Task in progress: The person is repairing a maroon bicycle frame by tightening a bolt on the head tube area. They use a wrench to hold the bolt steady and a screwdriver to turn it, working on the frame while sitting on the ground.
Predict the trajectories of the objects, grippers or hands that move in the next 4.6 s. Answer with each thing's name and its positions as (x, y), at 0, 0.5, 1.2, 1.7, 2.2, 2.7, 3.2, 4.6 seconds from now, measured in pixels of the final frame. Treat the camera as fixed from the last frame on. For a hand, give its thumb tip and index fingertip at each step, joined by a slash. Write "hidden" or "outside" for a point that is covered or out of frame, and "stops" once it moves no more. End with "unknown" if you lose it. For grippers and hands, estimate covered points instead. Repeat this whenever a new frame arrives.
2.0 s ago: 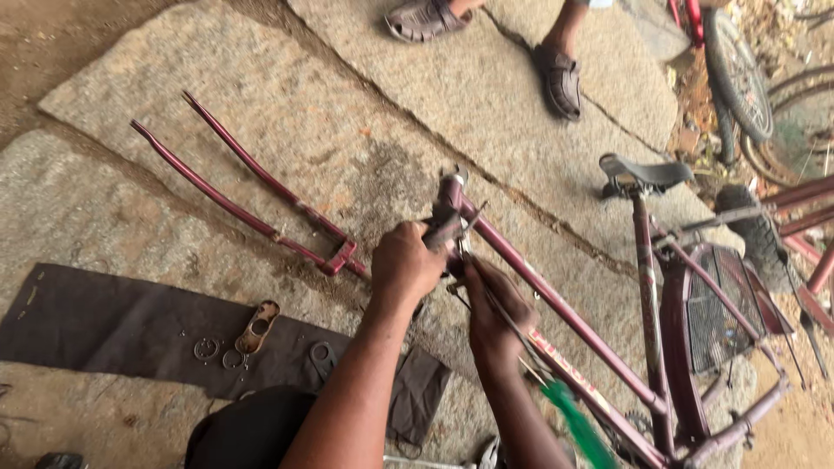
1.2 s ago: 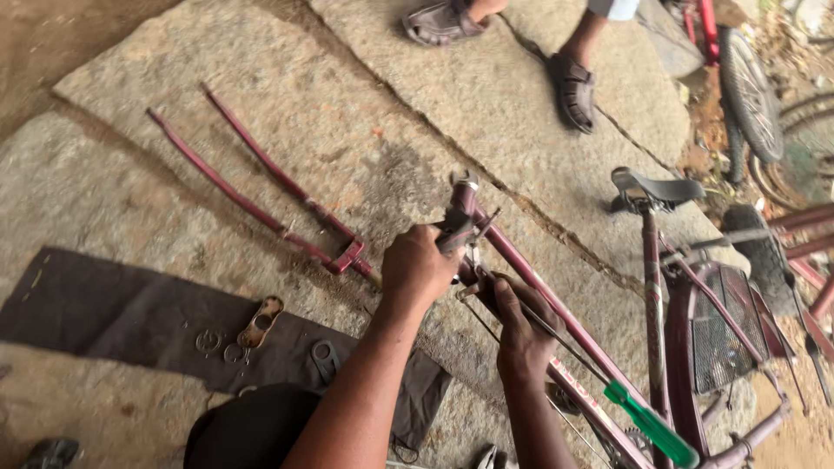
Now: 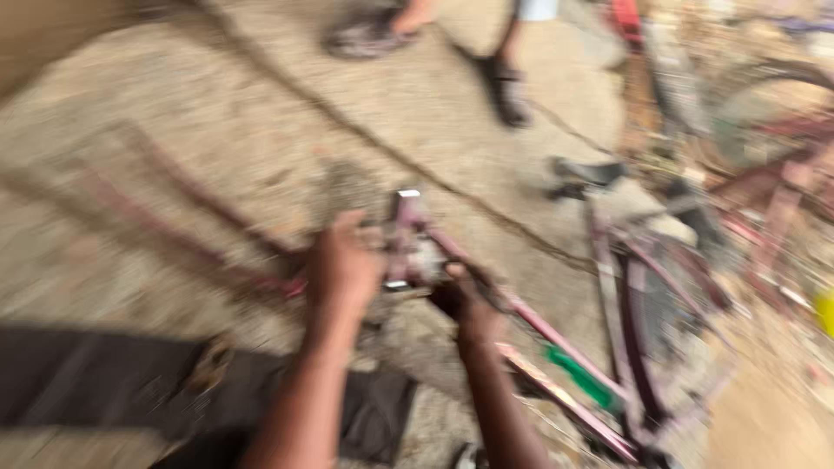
green-handled screwdriver: (537, 339) (533, 273) (537, 284) (551, 278) (533, 275) (526, 262) (545, 286) (563, 289)
thin metal brake rod with bolt: (418, 232) (418, 232) (430, 256) (440, 254) (435, 250) (430, 247) (433, 248) (442, 251)
left hand: (371, 242)/(369, 225) (349, 260)/(336, 240) (407, 255)/(407, 251) (425, 253)/(421, 249) (415, 254)/(413, 251) (411, 251)/(408, 243) (418, 255)/(419, 247) (434, 261)/(430, 242)
right hand: (455, 269)/(450, 268) (461, 250)/(451, 253) (459, 265)/(454, 265) (462, 253)/(464, 251) (451, 252)/(454, 253) (447, 249)/(446, 251) (462, 249)/(458, 253) (471, 254)/(473, 251)

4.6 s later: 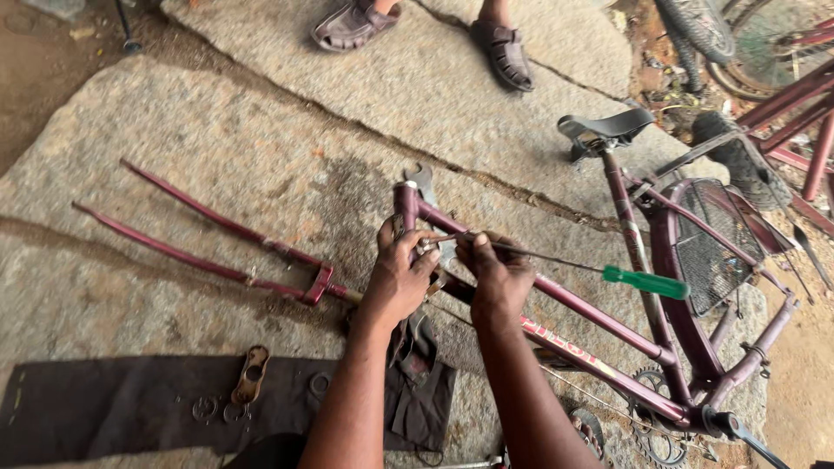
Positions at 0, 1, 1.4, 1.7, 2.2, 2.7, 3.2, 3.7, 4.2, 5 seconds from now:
green-handled screwdriver: (576, 266) (562, 279) (547, 275) (554, 288) (531, 323) (543, 316) (556, 313) (540, 320) (498, 364) (520, 375)
thin metal brake rod with bolt: (443, 240) (440, 243) (432, 241) (435, 243) (442, 244) (444, 235) (448, 241) (434, 246) (445, 234) (415, 213)
left hand: (437, 250)/(432, 231) (433, 246)/(420, 235) (426, 247)/(414, 230) (427, 250)/(413, 235) (435, 255)/(421, 234) (432, 258)/(417, 233) (428, 257)/(415, 234) (431, 254)/(417, 231) (437, 244)/(423, 235) (421, 241)/(395, 221)
right hand: (475, 240)/(477, 236) (460, 241)/(463, 239) (454, 240)/(456, 238) (457, 246)/(459, 243) (452, 253)/(461, 254) (461, 243)/(461, 238) (460, 252)/(463, 247) (454, 252)/(457, 243) (485, 280)/(482, 262) (483, 298)/(480, 281)

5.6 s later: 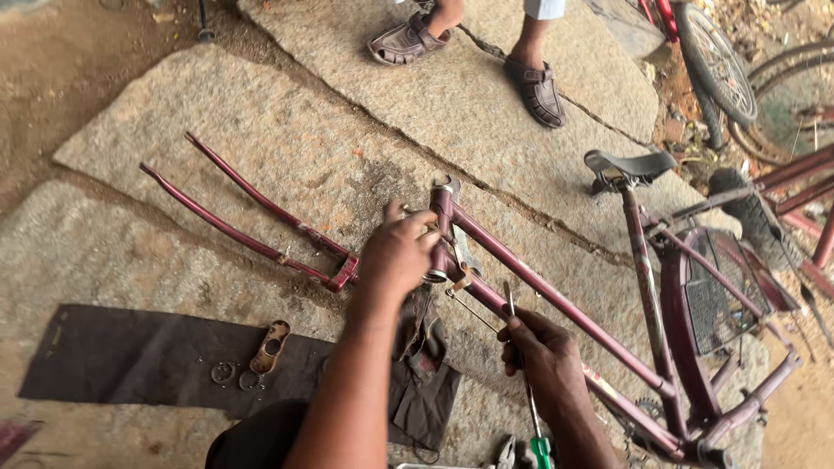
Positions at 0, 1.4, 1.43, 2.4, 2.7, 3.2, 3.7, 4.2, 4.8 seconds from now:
green-handled screwdriver: (529, 397) (570, 307) (558, 317) (545, 321) (541, 324) (535, 335) hidden hidden hidden
thin metal brake rod with bolt: (433, 228) (444, 260) (444, 259) (437, 246) (437, 245) (435, 245) (431, 247) (440, 238) (437, 243)
left hand: (436, 240)/(430, 222) (406, 283)/(403, 272) (405, 282)/(403, 271) (411, 277)/(406, 269) (415, 281)/(403, 269) (411, 267)/(403, 263) (419, 257)/(412, 251) (413, 248)/(423, 238) (412, 251)/(417, 239)
right hand: (511, 320)/(506, 311) (469, 287)/(456, 273) (473, 284)/(451, 274) (479, 282)/(467, 271) (478, 281)/(472, 281) (471, 279)/(461, 265) (451, 280)/(450, 259) (441, 282)/(441, 252) (454, 276)/(444, 256)

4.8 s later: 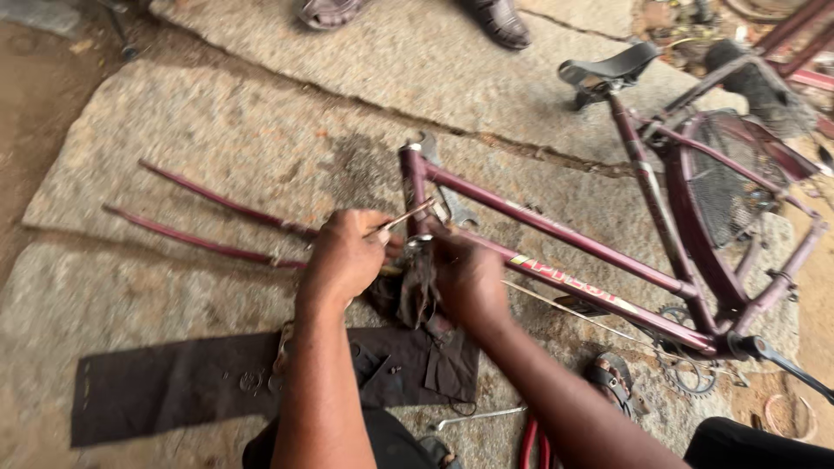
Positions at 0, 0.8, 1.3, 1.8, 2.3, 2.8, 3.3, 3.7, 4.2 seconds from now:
green-handled screwdriver: hidden (534, 236) (549, 242) (537, 290) (532, 316) (539, 309) (539, 299) (543, 292) (535, 296)
thin metal brake rod with bolt: (408, 215) (407, 218) (402, 246) (404, 233) (414, 237) (412, 231) stops
left hand: (384, 231)/(388, 216) (385, 236)/(384, 224) (387, 258)/(384, 247) (384, 254)/(386, 236) (397, 253)/(396, 241) (397, 259)/(393, 237) (396, 263)/(391, 255) stops
right hand: (431, 246)/(417, 228) (439, 238)/(425, 240) (462, 239)/(462, 250) (450, 240)/(440, 236) (446, 256)/(434, 244) (461, 241)/(451, 224) (457, 246)/(442, 230) (456, 234)/(439, 224) (444, 245)/(435, 227)

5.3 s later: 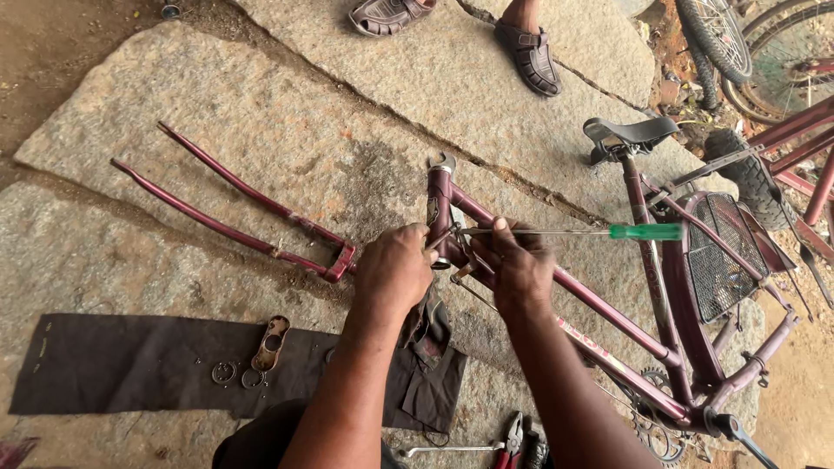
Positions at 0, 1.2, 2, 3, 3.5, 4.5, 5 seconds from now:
green-handled screwdriver: (576, 232) (591, 221) (590, 219) (576, 218) (576, 224) (584, 218) (597, 212)
thin metal brake rod with bolt: (442, 238) (442, 232) (437, 231) (433, 233) (434, 231) (441, 221) (444, 222)
left hand: (428, 249)/(418, 227) (420, 255)/(417, 251) (423, 249)/(417, 245) (418, 251)/(409, 249) stops
right hand: (502, 223)/(499, 226) (490, 216)/(492, 219) (490, 210)/(491, 212) (488, 213)/(493, 215) (487, 212)/(488, 215) (490, 210)/(489, 213) (491, 207)/(496, 209)

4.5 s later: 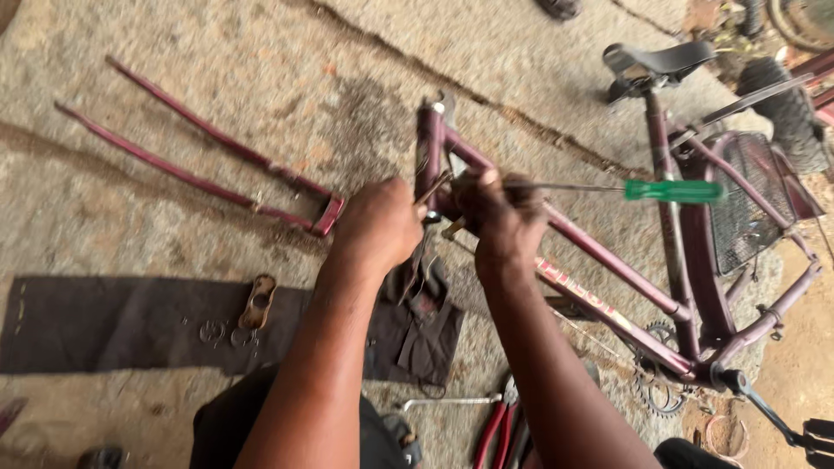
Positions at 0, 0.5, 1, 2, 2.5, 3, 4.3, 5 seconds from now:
green-handled screwdriver: (597, 189) (613, 183) (614, 181) (581, 173) (613, 204) (572, 202) (579, 172) (592, 181)
thin metal brake rod with bolt: (434, 189) (437, 191) (424, 178) (428, 157) (427, 154) hidden (423, 154) (429, 146)
left hand: (417, 218)/(398, 217) (422, 219)/(399, 218) (396, 171)/(382, 154) (419, 152)/(405, 118) (425, 145)/(402, 109) (432, 144)/(412, 115) (437, 151)/(406, 113) (421, 149)/(420, 120)
right hand: (489, 177)/(488, 181) (490, 174)/(496, 176) (501, 166)/(500, 170) (479, 161)/(478, 172) (466, 185)/(471, 185) (464, 201)/(471, 172) (504, 169)/(502, 179) (470, 162)/(472, 161)

